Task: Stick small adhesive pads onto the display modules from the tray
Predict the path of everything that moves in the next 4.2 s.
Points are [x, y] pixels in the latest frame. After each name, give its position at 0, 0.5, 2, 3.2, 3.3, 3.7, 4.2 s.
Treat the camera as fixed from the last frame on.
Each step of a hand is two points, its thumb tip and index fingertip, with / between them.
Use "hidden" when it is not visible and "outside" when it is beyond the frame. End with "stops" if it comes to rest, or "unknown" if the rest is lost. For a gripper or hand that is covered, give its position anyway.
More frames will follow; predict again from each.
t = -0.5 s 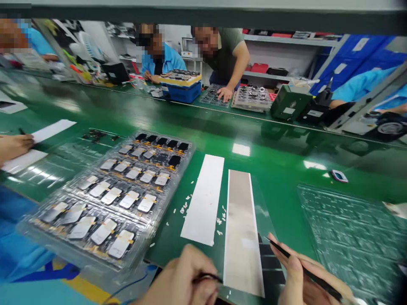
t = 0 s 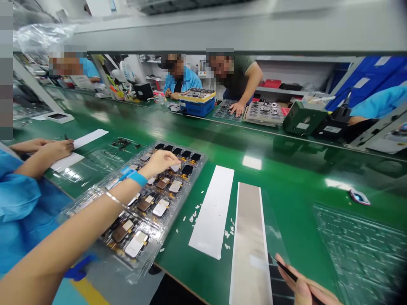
black tweezers: hidden hidden [318, 297] [235, 281] [235, 279] [249, 240] [250, 239]
display module with orange flex cable: [187, 169] [187, 169] [188, 205] [213, 246] [214, 245] [217, 255] [213, 247]
left hand: [182, 158]/[177, 162] [174, 169]/[180, 170] [188, 205]/[194, 207] [222, 244]/[225, 251] [222, 244]/[225, 251] [227, 255]/[226, 263] [215, 240]/[216, 246]

